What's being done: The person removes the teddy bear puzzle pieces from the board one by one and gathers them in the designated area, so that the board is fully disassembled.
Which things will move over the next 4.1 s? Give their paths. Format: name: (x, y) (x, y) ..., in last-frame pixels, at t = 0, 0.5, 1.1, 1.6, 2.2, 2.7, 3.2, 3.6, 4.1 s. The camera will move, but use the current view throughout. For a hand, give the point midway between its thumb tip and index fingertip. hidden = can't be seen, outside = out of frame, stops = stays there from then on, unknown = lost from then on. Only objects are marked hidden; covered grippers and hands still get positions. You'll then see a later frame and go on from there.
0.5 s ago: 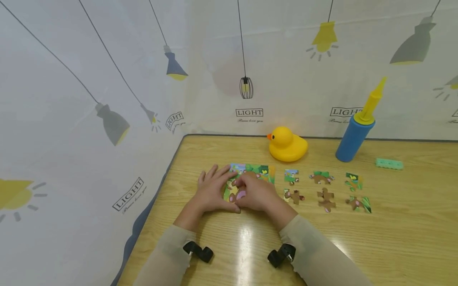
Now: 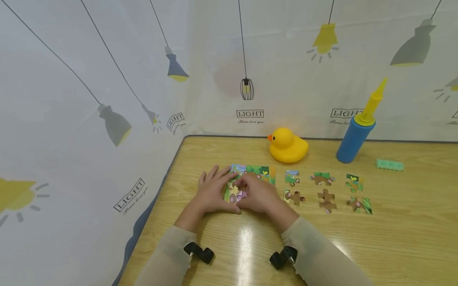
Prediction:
puzzle piece with yellow star and bear foot: (234, 195) (235, 194) (235, 196) (235, 194) (253, 209) (282, 222) (295, 227) stops
right hand: (237, 192) (236, 191) (236, 191) (239, 194) (256, 211) (283, 221) (298, 228) (297, 230) (293, 222)

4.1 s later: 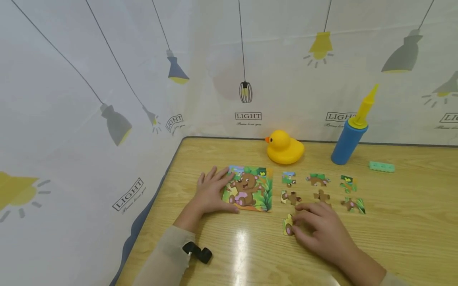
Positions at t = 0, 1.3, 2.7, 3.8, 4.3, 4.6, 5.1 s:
right hand: (290, 222) (252, 196) (249, 197) (250, 197) (247, 195) (247, 196) (250, 198)

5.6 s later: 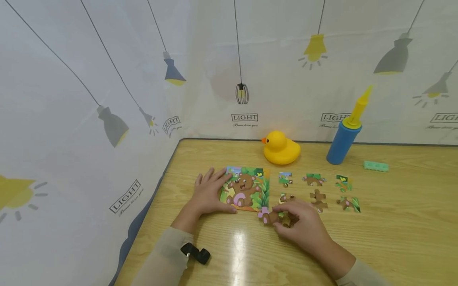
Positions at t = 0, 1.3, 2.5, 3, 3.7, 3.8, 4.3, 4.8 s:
puzzle piece with pink belly and bear foot: (271, 216) (325, 232) (323, 230) (318, 225) (324, 229) stops
right hand: (272, 214) (322, 231) (319, 230) (303, 219) (259, 204) (255, 202) (254, 194) (255, 192)

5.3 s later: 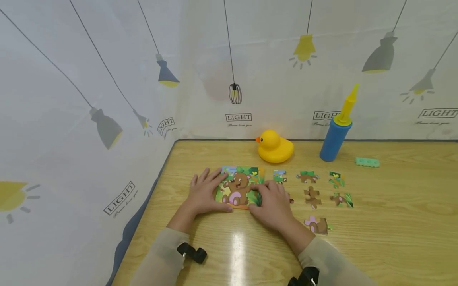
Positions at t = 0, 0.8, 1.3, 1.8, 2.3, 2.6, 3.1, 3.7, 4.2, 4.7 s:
corner puzzle piece with green leaves: (255, 199) (255, 199) (255, 199) (254, 200) (256, 200) (254, 201) (267, 212) (287, 221) (328, 217) (343, 225)
right hand: (251, 193) (250, 196) (251, 195) (249, 195) (249, 194) (251, 198) (264, 207) (286, 213) (323, 211) (335, 219)

